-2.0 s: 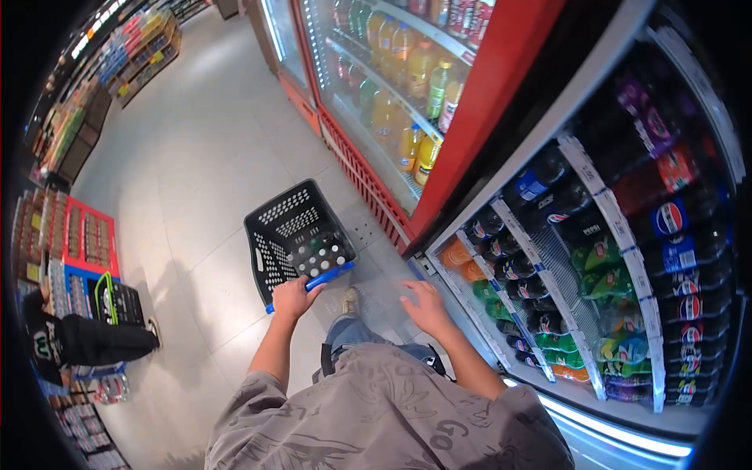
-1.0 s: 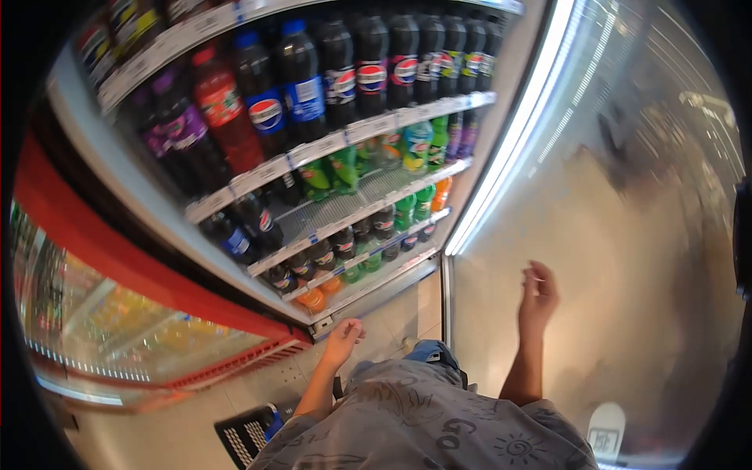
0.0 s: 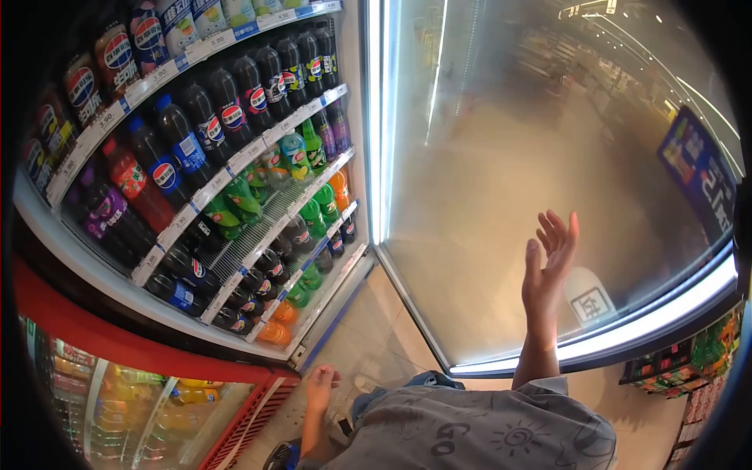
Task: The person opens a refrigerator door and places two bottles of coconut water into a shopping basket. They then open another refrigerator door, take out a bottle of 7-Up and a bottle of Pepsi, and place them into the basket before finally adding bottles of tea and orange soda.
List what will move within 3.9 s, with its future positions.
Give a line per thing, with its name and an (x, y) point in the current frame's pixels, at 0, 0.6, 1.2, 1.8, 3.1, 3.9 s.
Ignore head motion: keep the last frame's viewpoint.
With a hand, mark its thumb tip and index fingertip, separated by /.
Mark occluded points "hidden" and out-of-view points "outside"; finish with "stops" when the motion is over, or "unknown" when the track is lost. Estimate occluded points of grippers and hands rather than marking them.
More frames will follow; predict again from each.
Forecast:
black shopping basket with blue handle: (282, 458) (282, 458) (282, 458) (282, 458) outside outside
blue-framed glass fridge door: (546, 194) (562, 209) (552, 245) outside (130, 414) hidden
left hand: (330, 369)/(333, 368) (439, 423)/(439, 419) (399, 454)/(402, 449) outside/(347, 468) outside outside
right hand: (535, 244)/(570, 212) (537, 398)/(545, 375) (561, 424)/(563, 419) outside (206, 410)/(201, 408) outside

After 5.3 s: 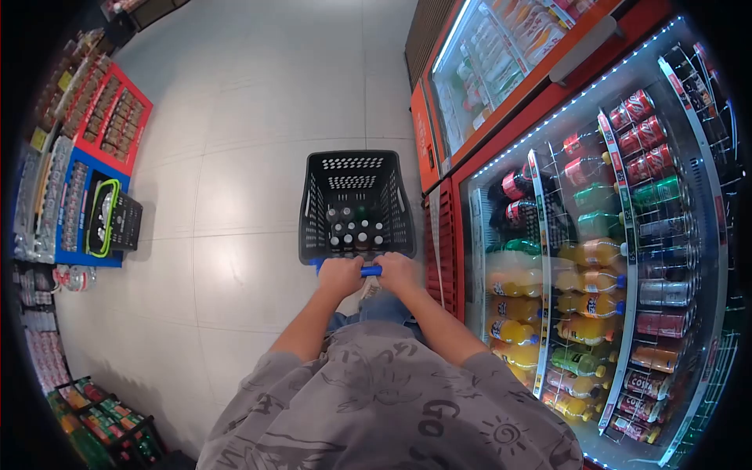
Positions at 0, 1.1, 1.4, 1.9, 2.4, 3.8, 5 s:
black shopping basket with blue handle: (355, 209) (356, 135) (356, 124) (358, 115) (358, 108) (356, 105) (359, 112)
red-framed glass fridge door: (587, 270) (587, 270) (587, 270) (612, 176) (625, 172) (579, 62) outside
left hand: (361, 273)/(355, 270) (354, 158)/(350, 154) (355, 138)/(349, 135) (355, 119)/(352, 116) (356, 108)/(350, 104) (361, 102)/(380, 92) (255, 168)/(269, 184)
right hand: (379, 270)/(377, 265) (374, 160)/(374, 151) (392, 146)/(403, 130) (570, 56)/(580, 60) (576, 41)/(575, 46) (457, 43)/(488, 54) (278, 98)/(289, 96)

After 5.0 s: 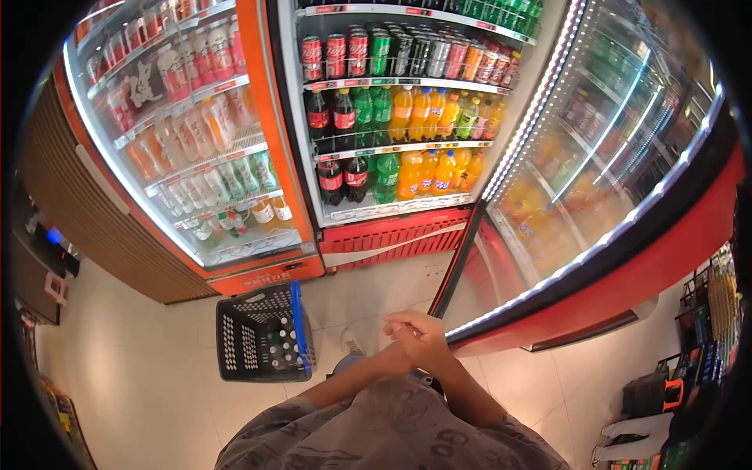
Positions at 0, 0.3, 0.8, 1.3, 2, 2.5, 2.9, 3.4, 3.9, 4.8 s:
black shopping basket with blue handle: (264, 335) (264, 335) (264, 335) (264, 335) (264, 335) (264, 335) (264, 335) (264, 335) (265, 335) (294, 325)
red-framed glass fridge door: (593, 194) (623, 211) (634, 221) (632, 230) (554, 132) (540, 127) (507, 113) stops
left hand: (425, 361)/(433, 344) (434, 352)/(444, 343) (427, 343)/(433, 338) (443, 330)/(447, 329) (451, 233)/(456, 237) (419, 189)/(423, 191) (401, 191)/(403, 191) (342, 260)/(339, 261) (295, 336)/(295, 327) (318, 365)/(320, 367)
right hand: (397, 325)/(387, 320) (471, 320)/(469, 312) (506, 326)/(506, 316) (553, 318)/(560, 308) (545, 245)/(555, 249) (511, 226)/(523, 230) (461, 212)/(465, 207) (343, 254)/(330, 244) (303, 293)/(293, 294) (365, 326)/(338, 330)

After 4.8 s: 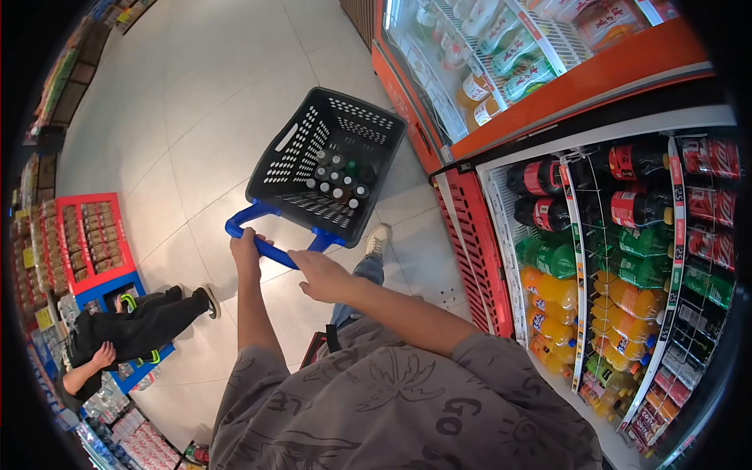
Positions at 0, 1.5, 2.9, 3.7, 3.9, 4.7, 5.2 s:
black shopping basket with blue handle: (329, 168) (378, 189) (474, 313) stops
green-label drink bottle with yellow cap: (607, 378) (607, 378) (607, 378) (607, 376) (607, 377) (552, 391) (548, 390)
left hand: (251, 231)/(253, 232) (281, 169)/(279, 167) (529, 343)/(528, 342) (512, 333)/(511, 329) (507, 335)/(506, 332) (557, 391)/(554, 410) (545, 427)/(554, 395)
right hand: (303, 285)/(293, 252) (357, 272)/(359, 248) (570, 386)/(578, 378) (624, 385)/(623, 389) (619, 387)/(620, 390) (600, 415)/(601, 408) (601, 411)/(600, 386)

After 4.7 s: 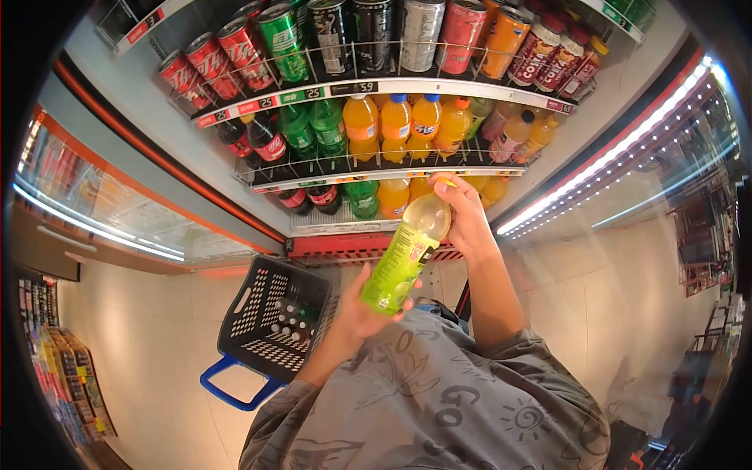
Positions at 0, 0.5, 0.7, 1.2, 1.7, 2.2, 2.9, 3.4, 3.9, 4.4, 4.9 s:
green-label drink bottle with yellow cap: (408, 249) (401, 255) (401, 256) (396, 254) (386, 251) (395, 255) (396, 267) (393, 274) (372, 283) (345, 288) (347, 292)
left hand: (362, 263)/(407, 260) (385, 291)/(389, 257) (389, 293)/(388, 258) (397, 299)/(375, 255) (395, 296)/(363, 253) (399, 307)/(369, 256) (391, 311)/(389, 277) (391, 313)/(385, 281) (384, 309)/(375, 277) (357, 309)/(346, 283) (354, 313)/(344, 289)
right hand: (437, 186)/(431, 183) (425, 189)/(389, 193) (426, 190)/(391, 195) (417, 190)/(386, 201) (385, 210)/(381, 203) (395, 227)/(389, 210) (407, 226)/(388, 220) (398, 235)/(378, 227) (356, 254)/(350, 233) (401, 213)/(391, 216) (394, 212)/(408, 235)

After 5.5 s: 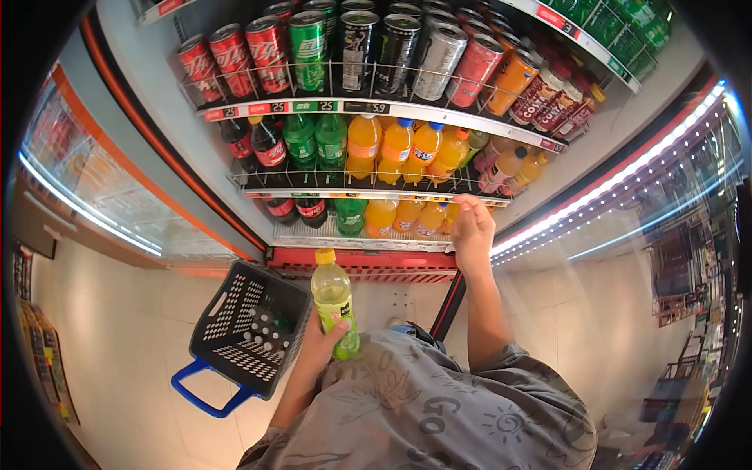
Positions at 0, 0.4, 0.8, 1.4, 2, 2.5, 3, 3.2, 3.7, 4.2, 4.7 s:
green-label drink bottle with yellow cap: (335, 304) (337, 299) (335, 299) (302, 314) (302, 308) (325, 301) (291, 333) (273, 351) (251, 346) (260, 348) (251, 331)
orange soda bottle with orange cap: (449, 154) (449, 154) (449, 154) (449, 154) (486, 175) (468, 234) (322, 261) (263, 285) (264, 305) (286, 317) (232, 313)
left hand: (345, 324)/(336, 300) (347, 318)/(339, 295) (346, 318)/(339, 296) (311, 328)/(307, 312) (308, 321)/(307, 307) (331, 317)/(331, 300) (301, 341)/(294, 328) (278, 354)/(275, 348) (250, 346)/(258, 349) (257, 346)/(266, 352) (266, 341)/(257, 340)
right hand: (462, 205)/(454, 202) (507, 206)/(504, 202) (471, 152)/(480, 144) (438, 152)/(465, 138) (484, 174)/(517, 165) (526, 209)/(490, 181) (333, 245)/(327, 222) (268, 272)/(263, 258) (263, 305)/(261, 301) (291, 322)/(285, 314) (240, 322)/(241, 321)

